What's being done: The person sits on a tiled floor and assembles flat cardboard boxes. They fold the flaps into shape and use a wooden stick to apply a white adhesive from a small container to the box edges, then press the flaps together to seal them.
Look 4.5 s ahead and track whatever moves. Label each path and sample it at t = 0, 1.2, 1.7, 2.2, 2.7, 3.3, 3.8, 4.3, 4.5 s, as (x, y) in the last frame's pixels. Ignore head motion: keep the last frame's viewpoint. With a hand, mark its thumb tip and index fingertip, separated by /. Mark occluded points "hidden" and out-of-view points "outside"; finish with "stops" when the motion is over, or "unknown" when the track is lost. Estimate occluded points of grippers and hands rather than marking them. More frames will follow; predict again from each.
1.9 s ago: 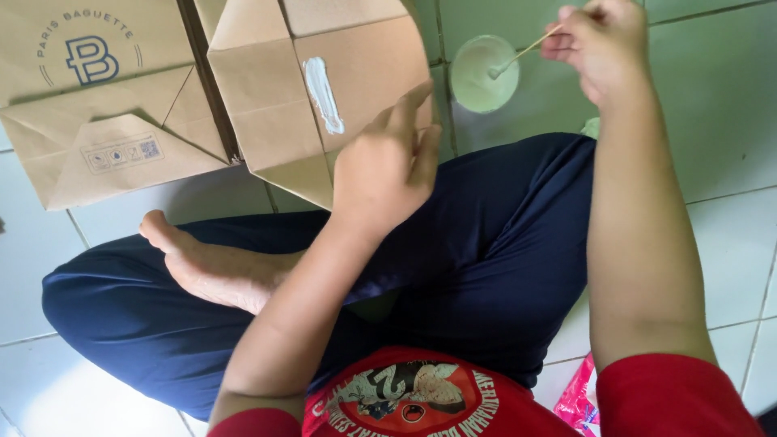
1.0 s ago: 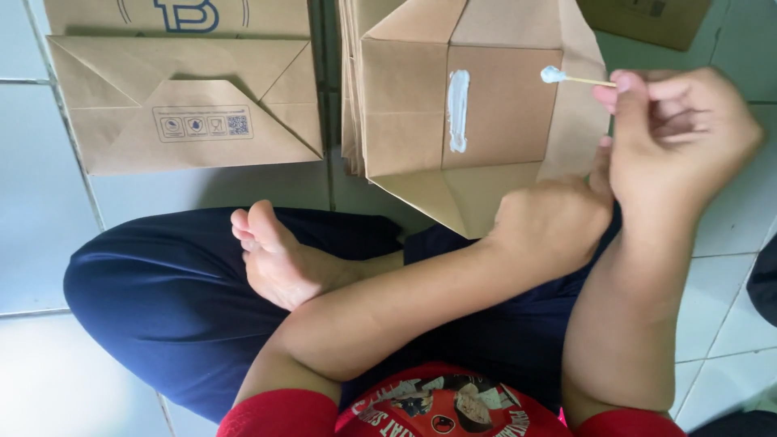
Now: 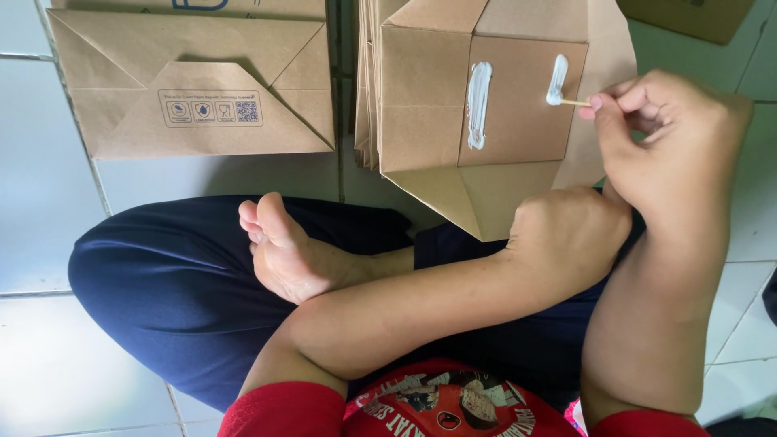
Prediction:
wooden glue stick: (580, 103) (581, 80) (575, 132) (583, 90) (576, 135) (566, 143) outside (639, 114) (625, 111)
brown paper bag with open bottom flaps: (503, 89) (502, 87) (504, 87) (504, 85) (502, 87) (502, 88) (486, 82) (524, 84) (521, 87)
left hand: (583, 216)/(594, 220) (589, 218)/(595, 219) (582, 221)/(595, 217) (579, 223)/(597, 200) (584, 224)/(600, 188) (577, 226)/(583, 231) (584, 216)/(579, 145) (561, 203)/(551, 136) (552, 197)/(538, 133)
right hand: (605, 94)/(610, 119) (610, 74)/(612, 99) (602, 111)/(609, 137) (609, 88)/(612, 109) (615, 119)/(611, 142) (590, 133)/(599, 151) outside (662, 97)/(680, 127) (645, 96)/(662, 119)

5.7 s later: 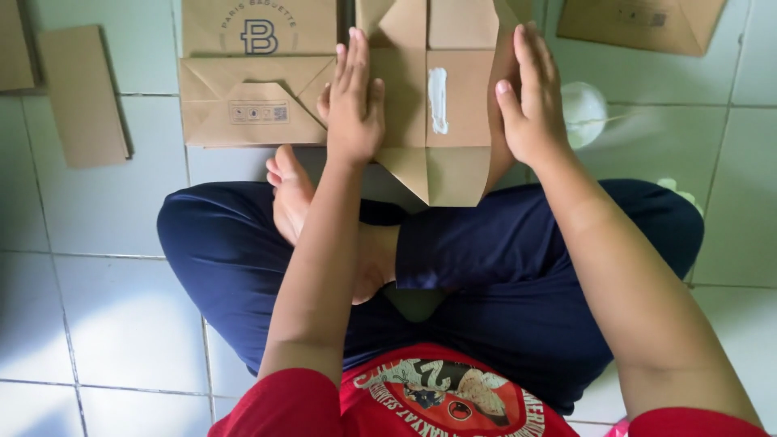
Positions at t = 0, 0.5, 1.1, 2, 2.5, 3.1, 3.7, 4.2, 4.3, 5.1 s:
wooden glue stick: (600, 119) (600, 119) (600, 119) (600, 119) (600, 119) (595, 116) (578, 120) (587, 121) (593, 117) (489, 47)
brown paper bag with open bottom flaps: (441, 80) (438, 76) (436, 78) (437, 76) (441, 71) (444, 61) stops
left hand: (373, 82)/(358, 34) (404, 92)/(386, 40) (408, 92)/(388, 43) (407, 101)/(392, 54) (405, 100)/(390, 53) (361, 86)/(353, 61) (358, 88)/(352, 68) (357, 88)/(351, 70) (357, 88)/(351, 69) (353, 74)/(348, 46)
right hand: (504, 78)/(521, 30) (460, 97)/(470, 43) (452, 99)/(465, 45) (456, 119)/(469, 63) (515, 92)/(519, 53) (619, 105)/(617, 120) (604, 107)/(595, 126) (616, 96)/(607, 133) (621, 91)/(612, 131) (525, 51)/(513, 62)

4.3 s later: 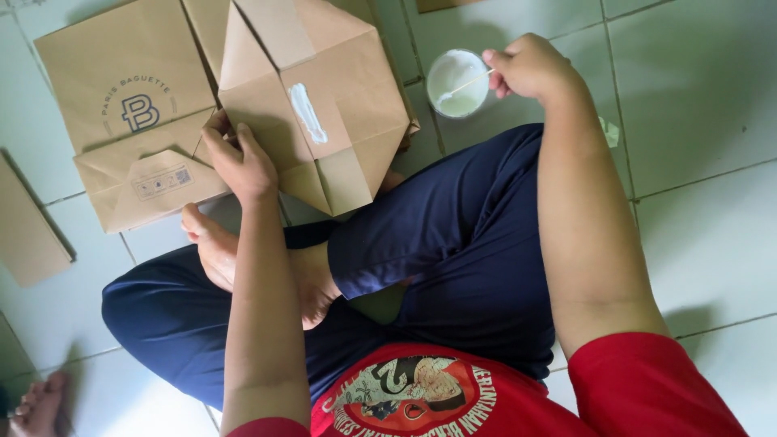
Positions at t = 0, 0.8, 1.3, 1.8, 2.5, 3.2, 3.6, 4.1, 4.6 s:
wooden glue stick: (471, 83) (328, 57) (256, 71) (267, 50) (279, 26) (265, 55) (291, 15) (304, 5) (308, 15)
left hand: (237, 131)/(226, 115) (222, 121)/(208, 97) (227, 107)/(221, 90) stops
right hand: (486, 51)/(492, 91) (357, 51)/(353, 64) (277, 68)/(286, 85) (289, 45)/(300, 65) (302, 27)/(309, 44) (286, 50)/(288, 61) (316, 10)/(320, 26) outside/(328, 11) (326, 6)/(326, 20)

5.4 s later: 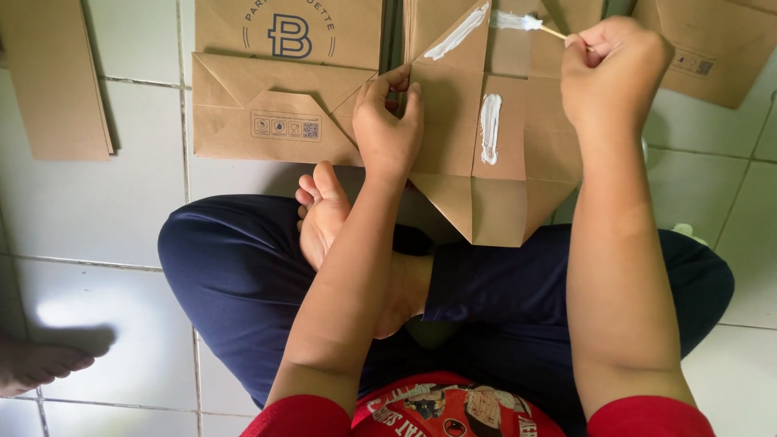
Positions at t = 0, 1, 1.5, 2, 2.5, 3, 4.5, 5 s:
wooden glue stick: (555, 33) (617, 50) (578, 29) (612, 80) (579, 28) (617, 81) (658, 186) (658, 186)
brown paper bag with open bottom flaps: (498, 97) (498, 97) (498, 97) (498, 97) (498, 97) (498, 97) (504, 121) (498, 118)
left hand: (412, 89)/(409, 69) (407, 89)/(403, 68) (410, 87)/(407, 70) (410, 89)/(407, 71) (410, 90)/(406, 71) (406, 93)/(405, 69) (409, 108)/(422, 97) (447, 131)/(454, 100)
right hand: (577, 37)/(569, 50) (632, 61)/(622, 75) (601, 53)/(613, 71) (641, 92)/(635, 108) (596, 41)/(616, 59) (644, 85)/(643, 103) (560, 127)/(529, 124) (462, 150)/(467, 113)

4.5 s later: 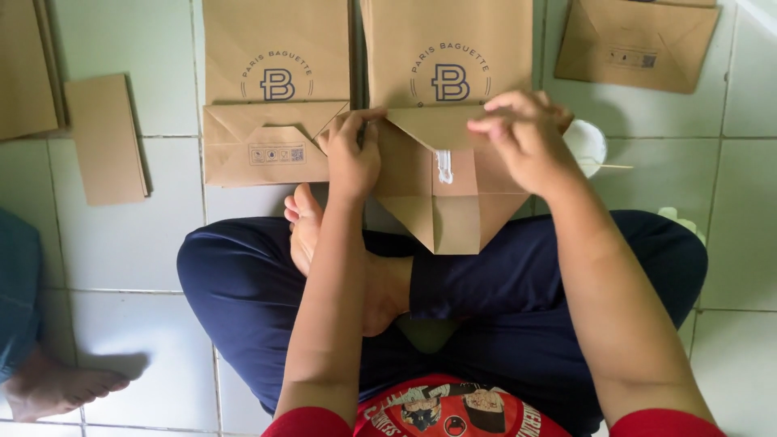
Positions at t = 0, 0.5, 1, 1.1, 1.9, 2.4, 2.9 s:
left hand: (373, 126)/(382, 115) (411, 142)/(414, 116) (417, 152)/(406, 121) (418, 154)/(405, 122) (416, 156)/(403, 124) (417, 157)/(422, 116) (412, 154)/(425, 115)
right hand: (494, 122)/(476, 126) (422, 156)/(425, 125) (465, 170)/(474, 135) (464, 177)/(470, 142) (472, 183)/(479, 160) (429, 147)/(433, 119) (493, 154)/(507, 122)

